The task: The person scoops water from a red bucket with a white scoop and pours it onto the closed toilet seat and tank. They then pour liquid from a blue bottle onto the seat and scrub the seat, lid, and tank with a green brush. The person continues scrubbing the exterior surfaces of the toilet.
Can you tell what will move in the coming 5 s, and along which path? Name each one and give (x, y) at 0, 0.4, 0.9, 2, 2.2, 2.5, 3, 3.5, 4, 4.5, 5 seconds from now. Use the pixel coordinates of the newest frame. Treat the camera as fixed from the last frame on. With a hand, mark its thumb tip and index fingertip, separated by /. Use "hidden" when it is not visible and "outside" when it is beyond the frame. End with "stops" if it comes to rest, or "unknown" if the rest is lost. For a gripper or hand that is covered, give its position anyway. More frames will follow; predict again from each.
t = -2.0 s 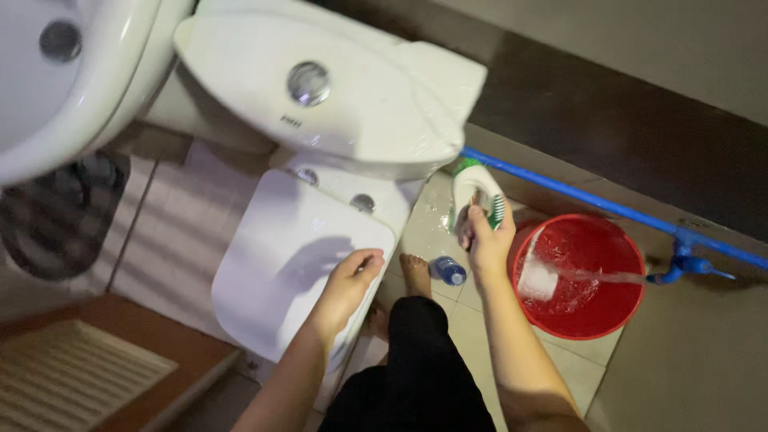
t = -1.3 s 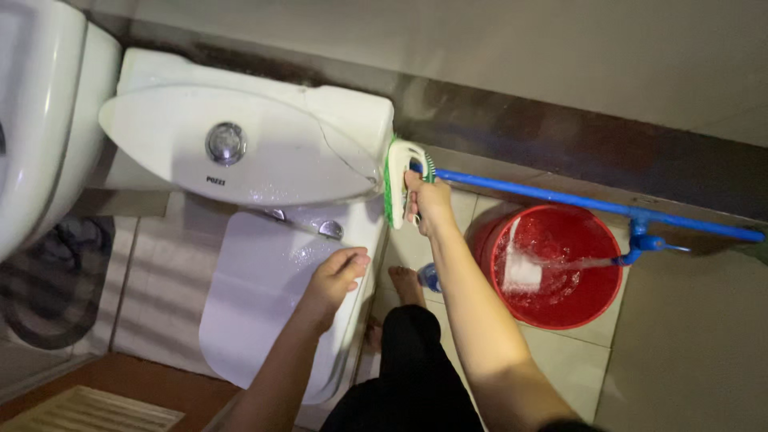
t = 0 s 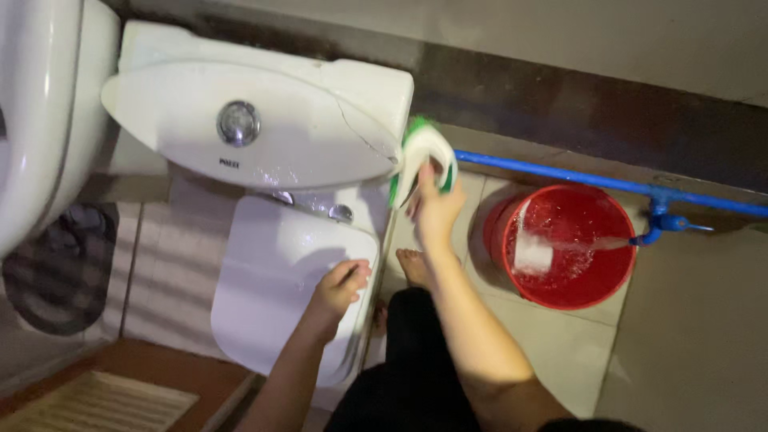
green and white scrub brush: (421, 162) (413, 187) (406, 191) (318, 225) (269, 202) (292, 203) (280, 296) (298, 287) (200, 270) (147, 253) (151, 156)
left hand: (361, 271)/(367, 266) (359, 283)/(361, 276) (356, 291)/(359, 281) (298, 312)/(307, 299) (274, 316)/(284, 300) (225, 343)/(242, 330) (201, 335)/(217, 322) (196, 341)/(211, 324) (106, 316)/(127, 298) (15, 283)/(43, 263) (2, 233)/(23, 212)
right hand: (424, 172)/(423, 171) (418, 181)/(418, 190) (411, 189)/(408, 193) (317, 244)/(322, 226) (274, 220)/(279, 206) (290, 211)/(301, 197) (273, 290)/(283, 288) (297, 301)/(312, 277) (185, 274)/(223, 267) (136, 249)/(165, 248) (147, 156)/(175, 164)

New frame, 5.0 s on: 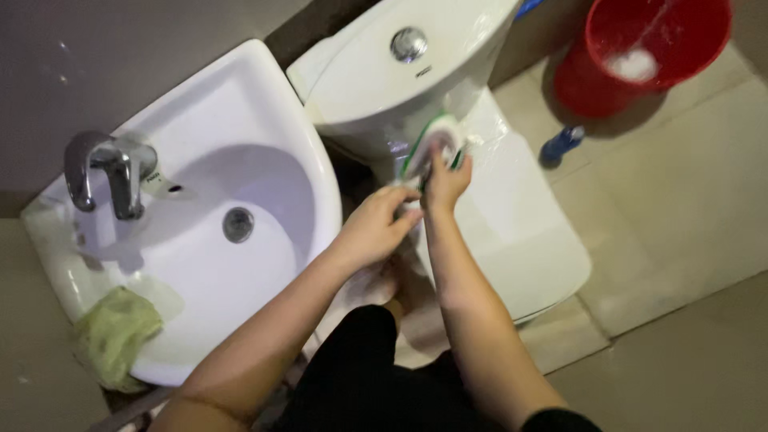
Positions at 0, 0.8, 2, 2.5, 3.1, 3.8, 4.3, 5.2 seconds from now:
green and white scrub brush: (433, 150) (333, 164) (384, 181) (392, 168) (384, 172) (397, 172) (430, 174) (407, 168)
left hand: (420, 219)/(418, 201) (357, 187)/(360, 174) (346, 169)/(342, 167) (344, 167)/(337, 167) (350, 173)/(343, 173) (358, 169)/(353, 169) (359, 165)/(355, 168) (363, 176)/(359, 177)
right hand: (435, 147)/(452, 147) (364, 184)/(348, 172) (377, 178)/(371, 177) (384, 177)/(376, 174) (381, 174)/(371, 172) (393, 173)/(380, 169) (433, 163)/(429, 168) (418, 164)/(426, 163)

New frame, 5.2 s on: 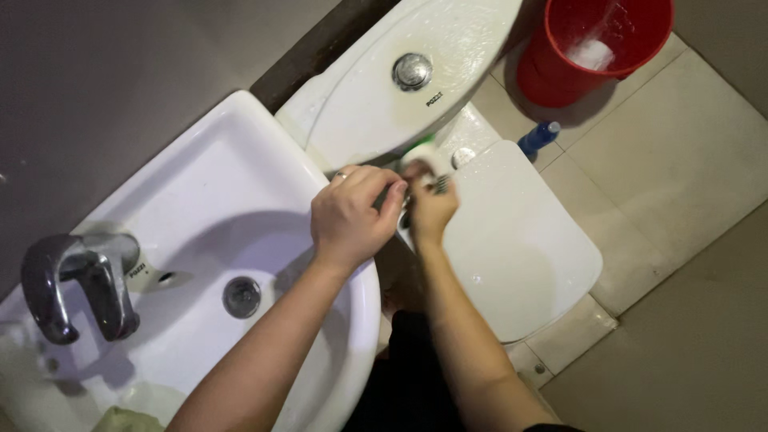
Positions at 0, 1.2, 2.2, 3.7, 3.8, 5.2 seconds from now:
green and white scrub brush: (422, 169) (447, 136) (440, 245) (581, 246) (586, 239) (613, 168)
left hand: (402, 185)/(396, 187) (397, 168)/(389, 169) (422, 175)/(413, 175) (655, 324)/(631, 304) (659, 312)/(634, 294) outside/(736, 255)
right hand: (435, 164)/(443, 162) (460, 112)/(463, 122) (437, 249)/(445, 238) (582, 252)/(589, 236) (587, 251)/(593, 236) (621, 172)/(613, 153)

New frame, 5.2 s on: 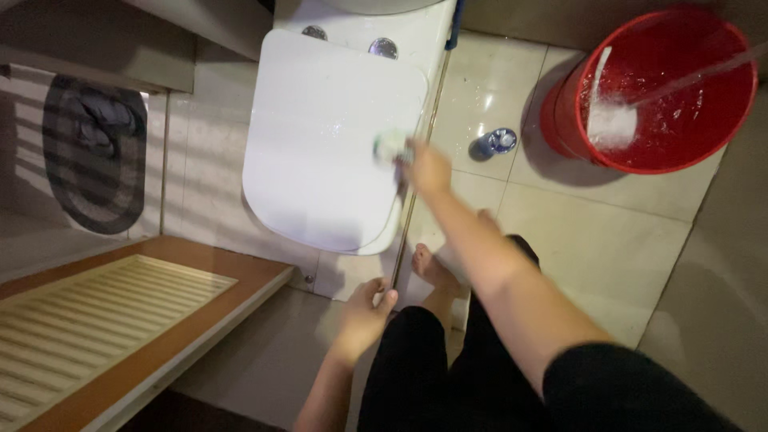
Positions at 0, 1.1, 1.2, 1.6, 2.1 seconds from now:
green and white scrub brush: (395, 152) (469, 230) (464, 231) (445, 202) (428, 162)
left hand: (393, 292)/(383, 281) (473, 287)/(464, 277) (464, 287)/(455, 278) (433, 275)/(426, 267) (434, 236)/(430, 231)
right hand: (396, 161)/(409, 141) (458, 221)/(469, 214) (457, 224)/(467, 215) (440, 197)/(442, 187) (426, 165)/(432, 147)

